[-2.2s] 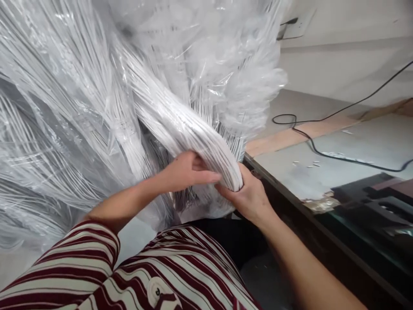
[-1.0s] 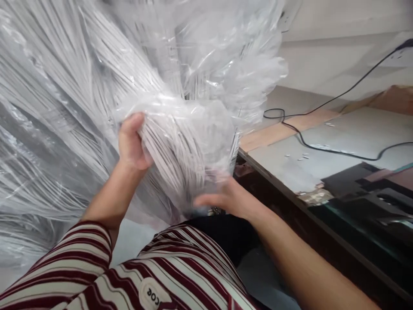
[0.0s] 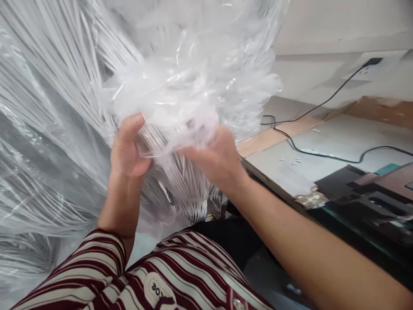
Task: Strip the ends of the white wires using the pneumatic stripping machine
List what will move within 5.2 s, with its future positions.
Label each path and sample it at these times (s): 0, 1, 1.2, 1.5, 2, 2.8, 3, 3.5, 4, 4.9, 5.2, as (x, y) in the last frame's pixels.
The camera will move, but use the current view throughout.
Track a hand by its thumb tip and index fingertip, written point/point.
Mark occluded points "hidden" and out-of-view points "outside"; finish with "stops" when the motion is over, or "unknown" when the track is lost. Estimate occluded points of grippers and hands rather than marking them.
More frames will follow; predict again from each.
large bundle of white wires: (174, 168) (168, 169) (174, 170) (187, 173) (261, 162) (227, 194) (223, 198) (214, 207) (235, 238) (261, 222) (263, 221)
clear plastic wire sleeve: (165, 108) (158, 115) (157, 104) (157, 112) (157, 112) hidden hidden hidden hidden hidden hidden
left hand: (141, 118)/(150, 109) (130, 122)/(136, 109) (125, 124)/(130, 113) (173, 194)/(167, 167) (294, 183)/(285, 161) unknown
right hand: (177, 163)/(181, 144) (165, 153)/(164, 142) (182, 150)/(187, 147) (176, 153)/(190, 150) (290, 226)/(240, 214) (307, 253)/(302, 248) unknown

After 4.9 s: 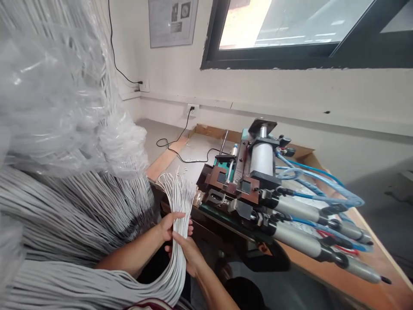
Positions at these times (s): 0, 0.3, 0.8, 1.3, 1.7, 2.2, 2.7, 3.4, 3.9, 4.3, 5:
large bundle of white wires: (177, 250) (176, 253) (190, 258) (191, 231) (195, 230) (196, 234) (198, 231) stops
single white wire: hidden hidden (218, 225) (226, 227) (227, 230) (212, 268) hidden hidden hidden hidden hidden
small bunch of white wires: hidden hidden hidden hidden hidden hidden (222, 224) (228, 225) (242, 230) (233, 223) (242, 226)
left hand: (184, 216)/(188, 219) (188, 227)/(189, 224) (206, 253)/(207, 241) (201, 224)/(199, 219) (206, 225)/(205, 220) (209, 230)/(209, 221) (208, 226)/(208, 219) (215, 230)/(217, 218) (208, 225)/(206, 216) (211, 226)/(211, 218) (212, 225)/(210, 216)
right hand: (173, 231)/(170, 234) (177, 234)/(177, 228) (214, 231)/(206, 226) (227, 220)/(218, 219) (226, 215)/(217, 219) (208, 233)/(203, 235) (224, 216)/(215, 216) (224, 209)/(216, 214) (225, 216)/(218, 218) (219, 211)/(214, 218) (224, 213)/(218, 218)

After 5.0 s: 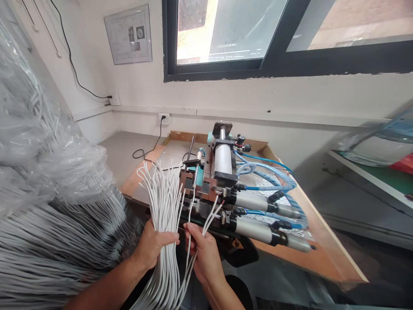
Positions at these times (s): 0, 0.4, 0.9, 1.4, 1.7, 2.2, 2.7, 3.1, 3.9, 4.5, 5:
large bundle of white wires: (167, 245) (168, 243) (167, 239) (167, 236) (168, 234) (169, 239) (168, 238) (169, 240) (167, 231) (159, 246) (150, 268)
small bunch of white wires: (205, 231) (206, 232) (203, 225) (206, 229) (205, 222) (204, 232) (204, 225) (205, 233) (210, 225) (197, 250) (175, 264)
left hand: (178, 236)/(176, 227) (179, 236)/(179, 225) (177, 229)/(175, 223) (177, 226)/(175, 221) (177, 224)/(175, 217) (180, 232)/(179, 226) (179, 230)/(176, 223) (179, 232)/(178, 221) (176, 221)/(175, 209) (171, 233)/(169, 227) (164, 251)/(163, 238)
right hand: (188, 221)/(185, 227) (188, 223)/(186, 226) (189, 217)/(184, 222) (191, 217)/(188, 221) (191, 213)/(188, 217) (190, 222)/(186, 225) (190, 218)/(184, 223) (188, 223)/(185, 226) (191, 214)/(187, 216) (180, 254)/(177, 257) (176, 269)/(172, 288)

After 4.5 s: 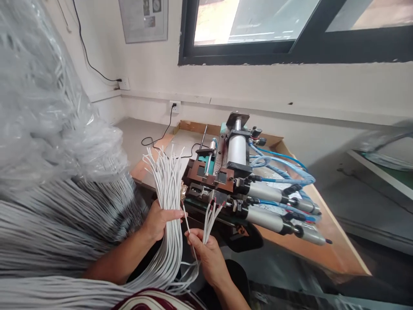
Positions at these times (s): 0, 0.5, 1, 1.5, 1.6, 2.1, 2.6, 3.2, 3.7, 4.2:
large bundle of white wires: (172, 226) (165, 242) (171, 233) (170, 229) (170, 229) (172, 231) (172, 231) (171, 230) (177, 224) (176, 212)
small bunch of white wires: (206, 232) (186, 242) (196, 241) (198, 238) (197, 242) (197, 241) (198, 241) (231, 250) hidden hidden
left hand: (184, 215)/(181, 210) (178, 229)/(177, 219) (182, 219)/(181, 211) (181, 218)/(179, 210) (181, 218)/(179, 211) (183, 220)/(181, 213) (184, 222)/(182, 214) (183, 221)/(183, 209) (186, 216)/(187, 205) (186, 203)/(185, 191)
right hand: (190, 234)/(186, 237) (187, 246)/(182, 262) (189, 241)/(187, 246) (191, 239)/(188, 242) (187, 241)/(188, 245) (187, 240)/(188, 245) (188, 240)/(189, 245) (235, 242)/(230, 244) unknown

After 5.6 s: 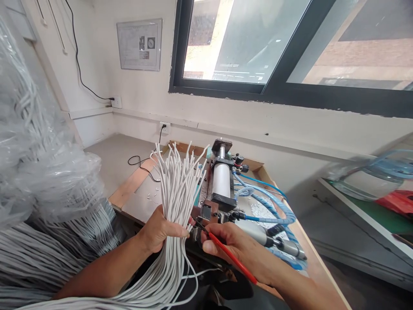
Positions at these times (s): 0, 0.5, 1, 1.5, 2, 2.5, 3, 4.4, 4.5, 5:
large bundle of white wires: (175, 239) (165, 246) (155, 280) (152, 271) (155, 258) (157, 269) (161, 290) (156, 283) stops
red-handled hand tool: (226, 250) (255, 265) (294, 286) stops
small bunch of white wires: hidden hidden hidden (176, 267) (185, 256) (179, 263) outside (200, 270) (199, 271) (194, 263)
left hand: (188, 235)/(192, 220) (179, 238)/(177, 222) (171, 262)/(170, 239) (166, 255)/(164, 245) (167, 246)/(165, 235) (169, 257)/(168, 247) (174, 281)/(175, 263) (169, 269)/(170, 261) (170, 267)/(169, 260) (172, 271)/(171, 260)

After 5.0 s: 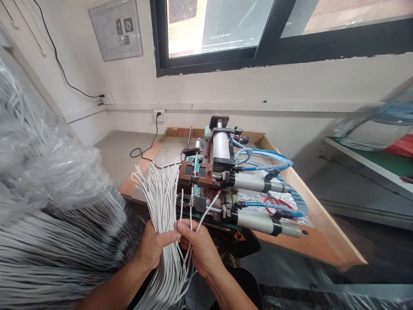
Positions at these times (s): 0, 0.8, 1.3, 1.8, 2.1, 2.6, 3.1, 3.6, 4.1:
small bunch of white wires: (199, 226) (202, 221) (210, 224) (205, 218) (205, 226) (208, 226) (211, 227) (201, 224) (208, 225)
left hand: (180, 235)/(178, 227) (179, 226)/(175, 219) (175, 228)/(175, 219) (176, 226)/(173, 220) (178, 231)/(178, 224) (177, 232)/(173, 226) (178, 232)/(175, 227) (183, 237)/(184, 225) (179, 231)/(176, 227)
right hand: (181, 222)/(178, 226) (187, 209)/(185, 217) (193, 215)/(191, 222) (189, 210)/(185, 216) (185, 219)/(182, 223) (190, 218)/(187, 224) (190, 219)/(189, 224) (184, 216)/(184, 226) (190, 217)/(188, 224)

